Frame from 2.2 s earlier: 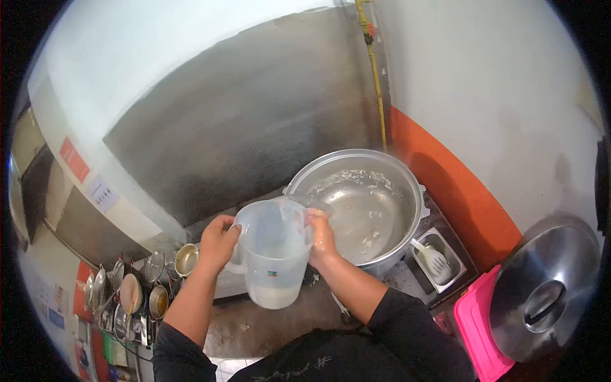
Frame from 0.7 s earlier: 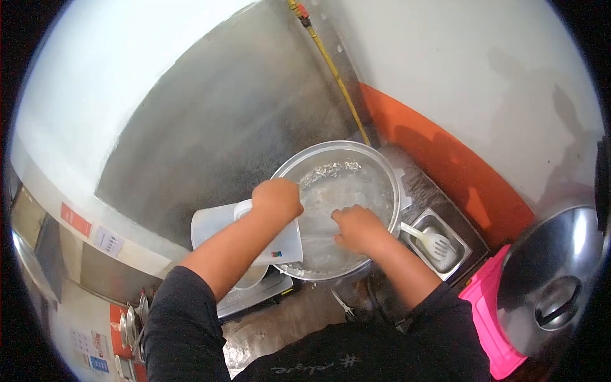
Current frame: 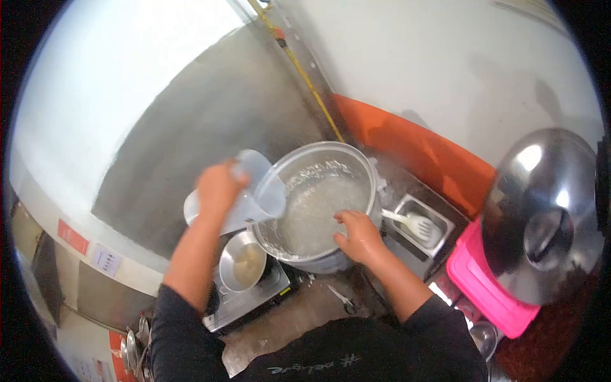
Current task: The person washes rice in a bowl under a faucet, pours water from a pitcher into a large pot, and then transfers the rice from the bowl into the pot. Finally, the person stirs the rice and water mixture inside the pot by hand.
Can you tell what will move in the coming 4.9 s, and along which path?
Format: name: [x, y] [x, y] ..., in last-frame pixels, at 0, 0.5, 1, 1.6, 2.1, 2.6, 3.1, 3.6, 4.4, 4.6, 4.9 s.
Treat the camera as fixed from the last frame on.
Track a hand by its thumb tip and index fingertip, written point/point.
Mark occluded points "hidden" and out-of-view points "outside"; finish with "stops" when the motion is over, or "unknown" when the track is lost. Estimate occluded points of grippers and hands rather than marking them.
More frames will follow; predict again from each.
translucent plastic pitcher: [243, 196] [298, 353] [384, 369] [422, 326] [420, 322] hidden hidden hidden hidden hidden hidden
left hand: [243, 180]/[234, 169] [262, 361]/[256, 346] outside outside outside outside unknown
right hand: [336, 237]/[336, 217] outside/[316, 370] outside/[395, 381] [424, 339]/[432, 337] [414, 370]/[423, 360] [363, 365]/[366, 353] outside/[270, 374] outside outside outside outside

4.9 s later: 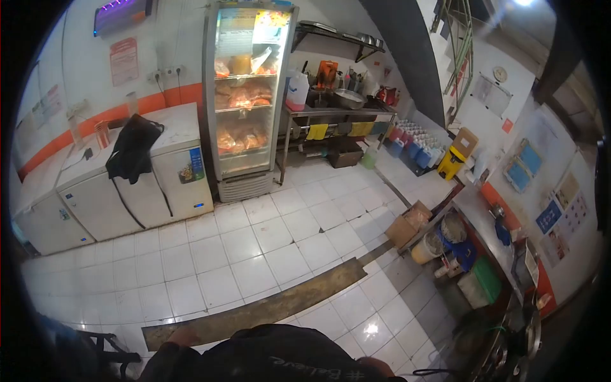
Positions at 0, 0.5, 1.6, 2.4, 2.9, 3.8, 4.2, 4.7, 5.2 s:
left hand: [200, 343]/[199, 337] [311, 235]/[312, 226] [334, 140]/[331, 135] [342, 97]/[333, 93] stops
right hand: [354, 366]/[354, 358] [382, 304]/[383, 304] [389, 182]/[392, 186] [351, 91]/[349, 89] [349, 96]/[348, 94] [350, 100]/[345, 99] [341, 104]/[341, 105] [350, 101]/[347, 98] [349, 100]/[351, 106]

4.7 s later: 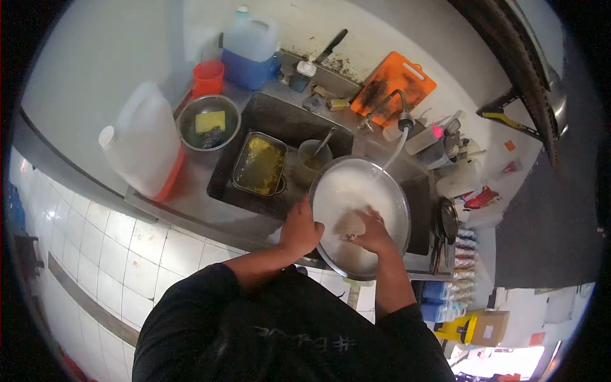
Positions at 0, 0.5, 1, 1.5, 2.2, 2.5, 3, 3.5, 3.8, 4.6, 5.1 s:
large steel bowl of rice: [359, 218] [361, 218] [362, 217] [362, 217] [363, 218] [362, 217] [368, 217] [375, 223] [384, 225] [377, 220] [372, 215]
left hand: [317, 224]/[305, 197] [318, 222]/[306, 195] [320, 225]/[304, 193] [317, 226]/[303, 197] [318, 226]/[306, 198] [316, 225]/[305, 199] [319, 224]/[309, 197] [315, 226]/[306, 202] [326, 235]/[310, 221] [319, 239]/[307, 225] [316, 238]/[302, 227]
right hand: [344, 241]/[355, 215] [364, 218]/[366, 221] [333, 234]/[331, 209] [330, 211]/[329, 205] [337, 208]/[343, 195] [345, 238]/[345, 213] [346, 215]/[345, 211] [353, 233]/[348, 206] [349, 235]/[342, 204] [371, 195]/[370, 188] [367, 130]/[366, 124]

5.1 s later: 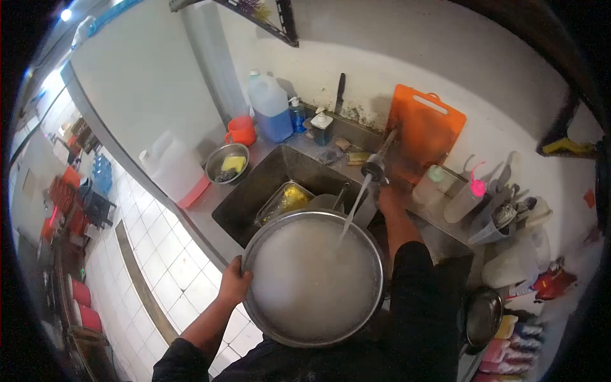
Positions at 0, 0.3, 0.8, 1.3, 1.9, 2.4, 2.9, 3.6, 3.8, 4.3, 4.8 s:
large steel bowl of rice: [313, 277] [313, 276] [314, 278] [321, 283] [329, 285] [332, 288] [332, 290] [323, 291] stops
left hand: [247, 272]/[244, 259] [248, 273]/[247, 260] [248, 276]/[253, 266] [255, 277]/[261, 265] [262, 275]/[268, 261] [267, 278]/[275, 264] [266, 277]/[272, 265] [268, 276]/[267, 267] stops
right hand: [383, 186]/[387, 180] [386, 179]/[391, 173] [406, 258]/[416, 247] [403, 352]/[409, 346] [396, 365]/[407, 360] [396, 365]/[407, 361] [396, 365]/[405, 361] [390, 362]/[399, 357] stops

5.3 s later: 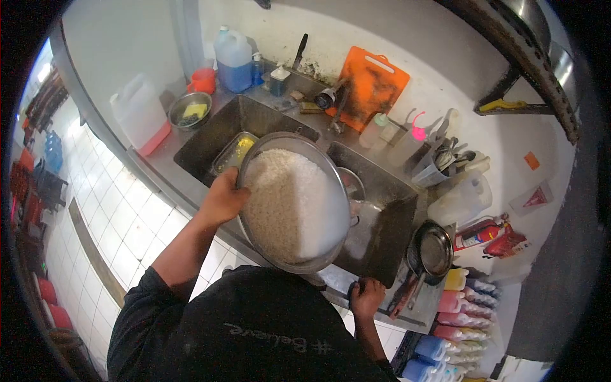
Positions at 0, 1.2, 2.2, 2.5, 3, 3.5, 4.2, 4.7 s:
left hand: [244, 190]/[240, 183] [250, 188]/[245, 179] [255, 187]/[252, 178] [257, 187]/[253, 177] [261, 186]/[255, 177] [264, 186]/[257, 176] stops

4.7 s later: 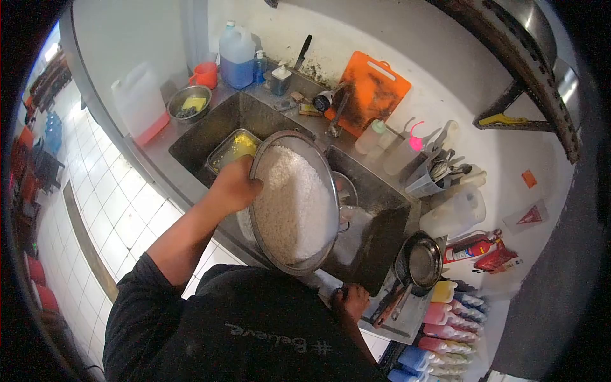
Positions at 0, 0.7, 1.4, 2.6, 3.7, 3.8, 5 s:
large steel bowl of rice: [292, 203] [294, 204] [295, 203] [295, 204] [270, 204] [267, 203] [44, 195]
left hand: [256, 185]/[252, 172] [259, 183]/[256, 170] [263, 182]/[256, 169] [266, 181]/[262, 168] [218, 199]/[211, 194] [212, 195]/[208, 190] [33, 215]/[34, 218]
right hand: [340, 294]/[347, 287] [341, 293]/[347, 287] [341, 293]/[348, 287] [340, 295]/[347, 289] [334, 194]/[334, 196] [326, 191]/[331, 195] [58, 163]/[60, 160]

